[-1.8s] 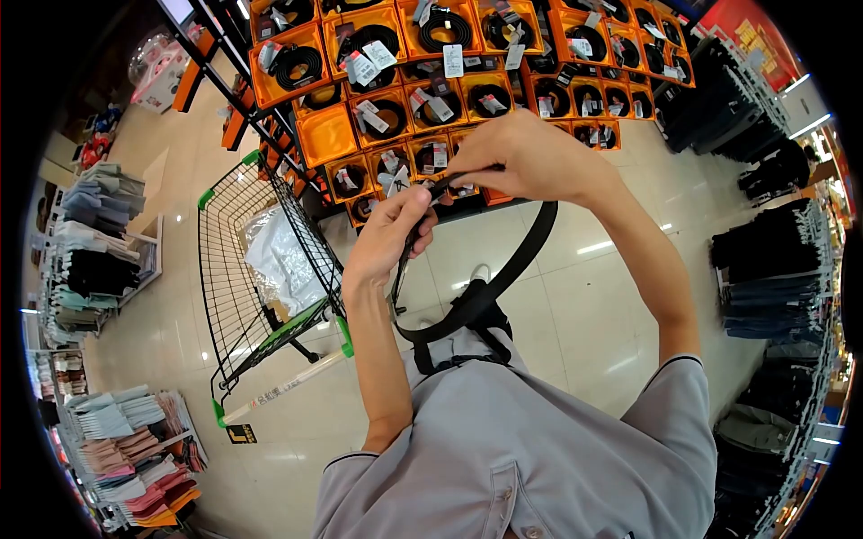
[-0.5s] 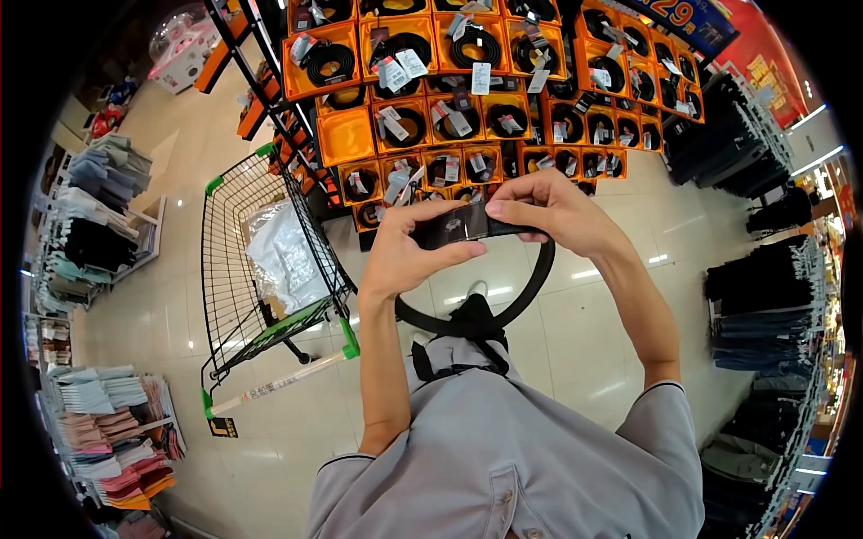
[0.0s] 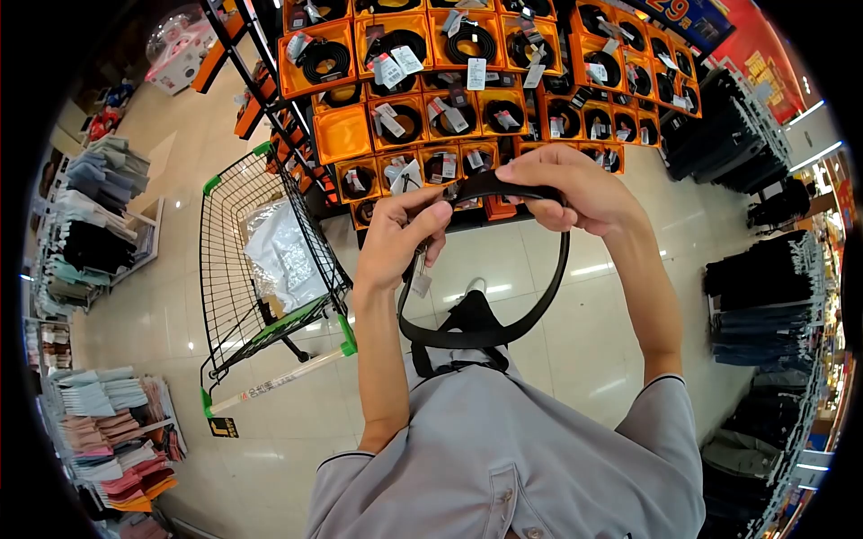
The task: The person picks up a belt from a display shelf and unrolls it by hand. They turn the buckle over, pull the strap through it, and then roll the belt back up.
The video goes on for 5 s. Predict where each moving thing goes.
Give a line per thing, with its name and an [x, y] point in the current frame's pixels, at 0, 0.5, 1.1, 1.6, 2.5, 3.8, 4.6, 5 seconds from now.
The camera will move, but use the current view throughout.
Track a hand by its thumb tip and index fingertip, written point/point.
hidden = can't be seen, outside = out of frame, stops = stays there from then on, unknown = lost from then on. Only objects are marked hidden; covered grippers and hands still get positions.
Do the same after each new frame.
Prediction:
black leather belt with buckle: [479, 186] [482, 188] [459, 222] [471, 238] [494, 237] [486, 237] [455, 150] [443, 142]
left hand: [442, 201]/[458, 199] [453, 197]/[461, 188] [480, 250]/[465, 211] [481, 270]/[464, 217] [487, 286]/[481, 186] [481, 276]/[478, 204] [412, 173]/[426, 176] [406, 167]/[435, 175]
right hand: [503, 168]/[516, 201] [472, 169]/[490, 197] [488, 202]/[490, 225] [521, 218]/[516, 224] [543, 198]/[529, 206] [542, 196]/[525, 206] [502, 160]/[504, 139] [493, 141]/[491, 131]

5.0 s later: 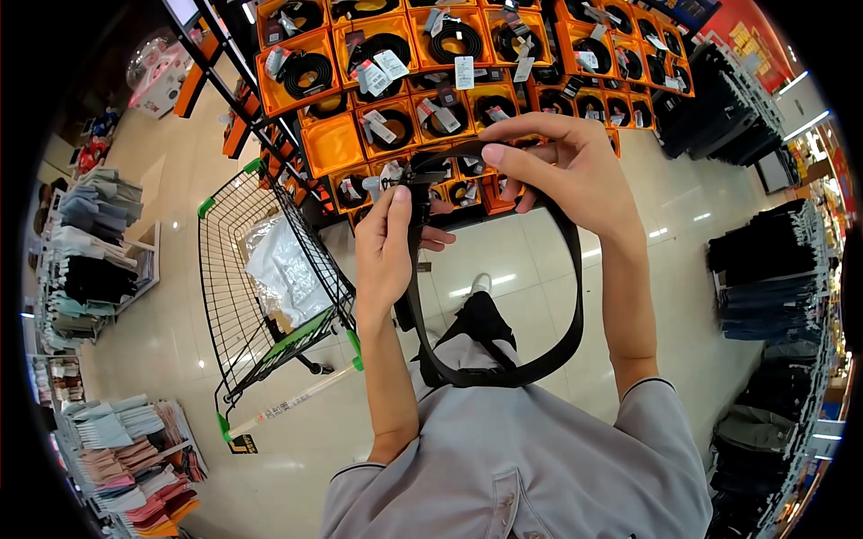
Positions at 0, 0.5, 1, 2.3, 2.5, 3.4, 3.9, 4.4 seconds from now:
black leather belt with buckle: [438, 159] [498, 186] [450, 244] [465, 211] [454, 230] [493, 137] [525, 137] [521, 133]
left hand: [402, 188]/[433, 192] [384, 190]/[430, 189] [417, 196]/[434, 175] [415, 199]/[432, 217] [427, 211]/[439, 232] [459, 147]/[450, 166] [508, 143]/[497, 144] [520, 135]/[513, 138]
right hand: [493, 157]/[489, 144] [473, 172]/[452, 138] [435, 170]/[422, 135] [477, 237]/[467, 187] [477, 245]/[462, 203] [521, 119]/[527, 148] [537, 124]/[541, 152] [541, 132]/[527, 138]

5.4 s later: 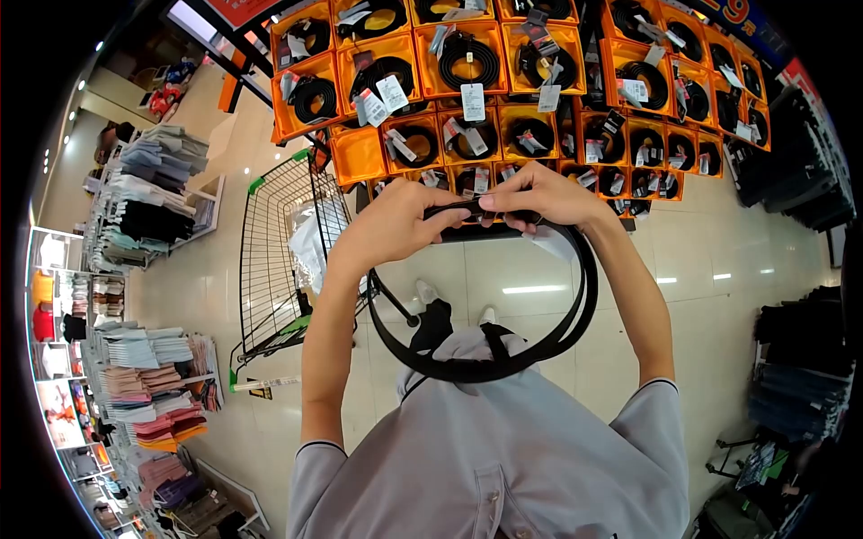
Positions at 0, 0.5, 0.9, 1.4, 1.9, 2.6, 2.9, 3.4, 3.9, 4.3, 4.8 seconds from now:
black leather belt with buckle: [469, 209] [460, 204] [471, 202] [468, 205] [463, 205] [450, 211] [451, 215] [441, 222] [431, 220] [452, 223] [472, 222]
left hand: [464, 215]/[458, 217] [452, 202]/[442, 210] [450, 208]/[444, 219] [447, 209]/[441, 219] [443, 208]/[441, 217] [434, 216]/[419, 236] [434, 219]/[420, 239] unknown
right hand: [485, 201]/[492, 222] [462, 189]/[471, 219] [459, 185]/[477, 221] [442, 192]/[462, 218] [446, 192]/[467, 218] [451, 199]/[472, 226] [451, 203]/[473, 229] [443, 211]/[465, 236] [442, 217]/[450, 226] [461, 242]/[455, 211] [493, 244]/[491, 211]

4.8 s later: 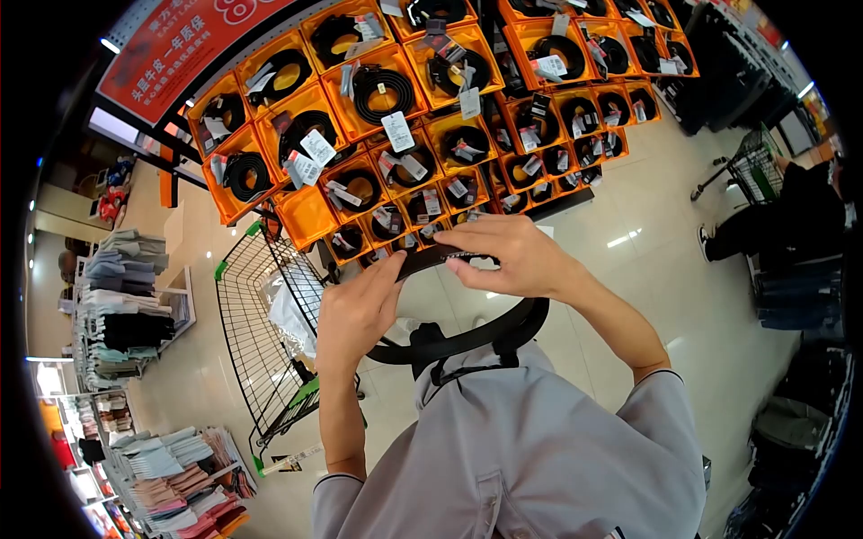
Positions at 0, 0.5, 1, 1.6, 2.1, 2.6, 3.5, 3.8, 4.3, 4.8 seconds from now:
black leather belt with buckle: [429, 257] [469, 357] [437, 241] [425, 360] [402, 359] [385, 277] [464, 295] [470, 297] [473, 299] [472, 310]
left hand: [399, 281]/[401, 254] [328, 279]/[323, 262] [415, 271]/[408, 248] [264, 266]/[309, 282] [274, 274]/[310, 299] [318, 281]/[332, 305] [321, 305]/[338, 335] [319, 306]/[332, 336] [323, 312]/[340, 340] [329, 323]/[344, 348]
right hand: [455, 272]/[443, 242] [540, 203]/[530, 179] [484, 232]/[474, 199] [579, 180]/[554, 161] [516, 215]/[516, 177] [476, 257]/[479, 195] [551, 159]/[494, 150] [530, 173]/[472, 166] [524, 192]/[455, 189] [523, 197]/[456, 194]

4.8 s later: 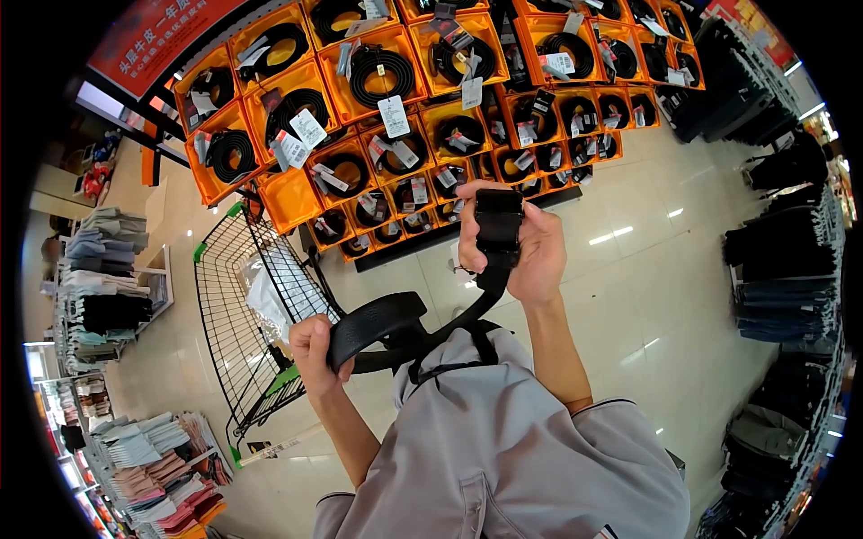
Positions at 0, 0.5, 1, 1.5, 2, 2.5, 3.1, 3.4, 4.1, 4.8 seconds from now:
black leather belt with buckle: [469, 315] [417, 340] [409, 330] [410, 304] [418, 291] [411, 292] [400, 278] [384, 268] [400, 280] [412, 271]
left hand: [313, 321]/[328, 347] [341, 319]/[357, 340] [374, 314]/[390, 337] [381, 297]/[397, 320] [388, 285]/[407, 307] [379, 286]/[401, 307] [381, 281]/[398, 295] [368, 266]/[388, 269] [389, 264]/[407, 288] [403, 259]/[422, 274]
right hand: [533, 200]/[460, 190] [452, 256]/[428, 209] [397, 336]/[374, 293] [410, 314]/[391, 262] [417, 304]/[406, 257] [412, 304]/[399, 259] [412, 288]/[398, 243] [406, 274]/[401, 236] [409, 277]/[383, 251] [412, 272]/[388, 242]

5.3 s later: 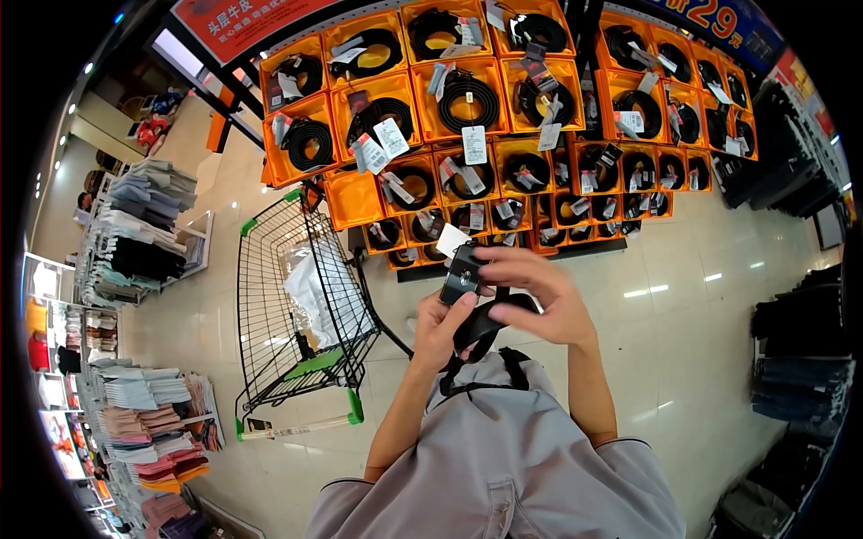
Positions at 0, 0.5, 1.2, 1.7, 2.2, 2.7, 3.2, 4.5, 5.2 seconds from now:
black leather belt with buckle: [475, 303] [491, 275] [502, 260] [505, 249] [511, 337] [494, 340] [464, 282] [496, 311] [486, 311]
left hand: [468, 292]/[487, 293] [494, 287]/[493, 269] [496, 297]/[497, 283] [507, 322]/[496, 242] [347, 210]/[408, 217] [388, 254]/[439, 217] [466, 319]/[456, 263] [516, 332]/[502, 284] [502, 333]/[494, 295]
right hand: [498, 312]/[487, 272] [521, 241]/[492, 249] [473, 273]/[485, 251] [479, 286]/[506, 269] [547, 229]/[555, 225] [526, 236]/[513, 248] [478, 240]/[495, 287] [499, 265]/[501, 278] [493, 269]/[505, 290]

